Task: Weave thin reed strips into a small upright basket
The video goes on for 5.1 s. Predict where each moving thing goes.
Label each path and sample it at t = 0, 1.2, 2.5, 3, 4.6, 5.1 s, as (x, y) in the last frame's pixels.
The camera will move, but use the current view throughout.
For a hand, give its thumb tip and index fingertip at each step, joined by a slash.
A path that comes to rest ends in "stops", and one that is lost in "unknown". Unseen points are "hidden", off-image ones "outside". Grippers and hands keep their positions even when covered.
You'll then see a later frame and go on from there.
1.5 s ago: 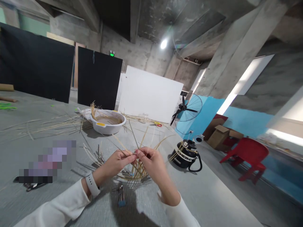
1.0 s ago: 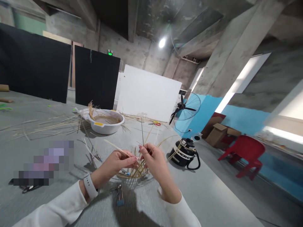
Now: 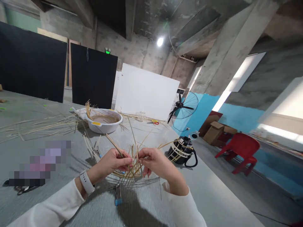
left hand: (134, 159)/(132, 162) (133, 158)/(132, 161) (131, 153)/(130, 151) (132, 160)/(131, 153) (135, 156)/(134, 157) (133, 153)/(132, 155)
right hand: (139, 160)/(137, 162) (137, 162)/(136, 164) (138, 151)/(138, 156) (137, 160)/(142, 165) unknown

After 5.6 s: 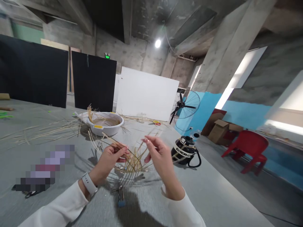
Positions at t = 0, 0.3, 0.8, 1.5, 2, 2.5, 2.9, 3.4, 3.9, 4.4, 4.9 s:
left hand: (128, 147)/(127, 148) (120, 139)/(119, 140) (122, 141)/(121, 142) (121, 140)/(120, 142) (119, 138)/(118, 139) (122, 141)/(121, 142) (121, 140)/(120, 141) (119, 138)/(119, 139) (121, 141)/(121, 142) (121, 140)/(119, 141) (117, 138)/(116, 139)
right hand: (147, 140)/(145, 140) (141, 147)/(141, 151) (126, 155)/(132, 157) (133, 154)/(132, 159) (137, 154)/(133, 145) (132, 158)/(131, 157) (131, 157)/(129, 154) (137, 151)/(135, 146) (130, 156)/(131, 152) (131, 156)/(132, 146) (121, 188)/(124, 182)

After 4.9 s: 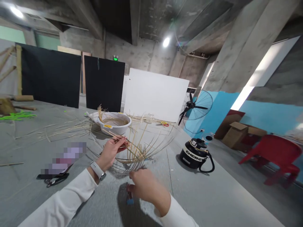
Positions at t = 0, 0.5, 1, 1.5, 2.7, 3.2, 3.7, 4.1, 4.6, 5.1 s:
blue binder clip: (130, 197) (129, 201) (144, 158) (147, 164) (133, 141) (118, 130) (119, 129) (134, 135) (154, 127) (132, 109)
left hand: (127, 138)/(126, 139) (138, 149)/(137, 154) (144, 162)/(143, 165) (143, 163)/(144, 166) (130, 142)/(129, 142) (118, 132)/(115, 132) (115, 132)/(115, 131) (131, 138)/(130, 137) (126, 134)/(121, 123) (131, 141)/(131, 132)
right hand: (131, 187)/(133, 182) (125, 201)/(126, 192) (148, 161)/(146, 154) (149, 158)/(151, 160) (162, 153)/(154, 147) unknown

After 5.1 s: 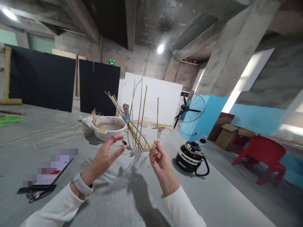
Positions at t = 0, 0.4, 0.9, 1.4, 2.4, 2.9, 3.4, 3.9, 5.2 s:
blue binder clip: (126, 113) (124, 120) (125, 121) (152, 115) (136, 159) (135, 169) (134, 171) hidden hidden
left hand: (124, 146)/(125, 137) (124, 150)/(125, 147) (125, 152)/(125, 148) (117, 140)/(117, 136) (122, 162)/(121, 162) (124, 169)/(123, 169) (123, 170)/(122, 170) (126, 171)/(126, 170) (126, 176)/(123, 175)
right hand: (157, 141)/(158, 143) (144, 150)/(142, 155) (140, 152)/(139, 144) (149, 144)/(149, 145) (144, 150)/(143, 151) (137, 163)/(131, 165) (133, 166)/(133, 167) (129, 166)/(130, 169) (127, 164)/(128, 165)

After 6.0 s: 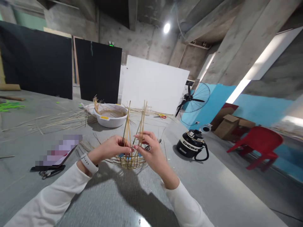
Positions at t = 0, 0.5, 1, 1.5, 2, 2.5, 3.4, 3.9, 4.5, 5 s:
left hand: (133, 151)/(131, 154) (136, 157)/(132, 160) (138, 155)/(132, 158) (135, 150)/(130, 155) (135, 148)/(132, 154) (134, 148)/(131, 152) (135, 143)/(131, 147) (136, 149)/(131, 155) (135, 148)/(132, 144) (134, 148)/(132, 148)
right hand: (136, 145)/(134, 137) (136, 147)/(139, 151) (136, 147)/(140, 154) (137, 146)/(139, 151) (136, 151)/(138, 147) (135, 152)/(137, 147) (138, 145)/(138, 149) (135, 149)/(134, 154) (136, 149)/(137, 138) (136, 143)/(139, 149)

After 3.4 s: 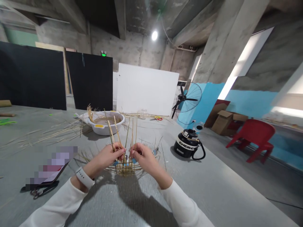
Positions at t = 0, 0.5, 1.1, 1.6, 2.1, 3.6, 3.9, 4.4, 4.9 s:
left hand: (128, 149)/(125, 153) (129, 155)/(125, 162) (128, 155)/(126, 150) (128, 155)/(126, 154) (129, 155)/(129, 157) (128, 155)/(127, 155) (128, 156)/(126, 153) (128, 156)/(126, 154) (126, 155)/(124, 155)
right hand: (132, 151)/(132, 155) (129, 156)/(129, 160) (130, 155)/(130, 144) (128, 149)/(132, 155) (130, 149)/(134, 153) (132, 151)/(132, 152) (132, 152)/(130, 150) (133, 154)/(131, 151) (130, 153)/(129, 153)

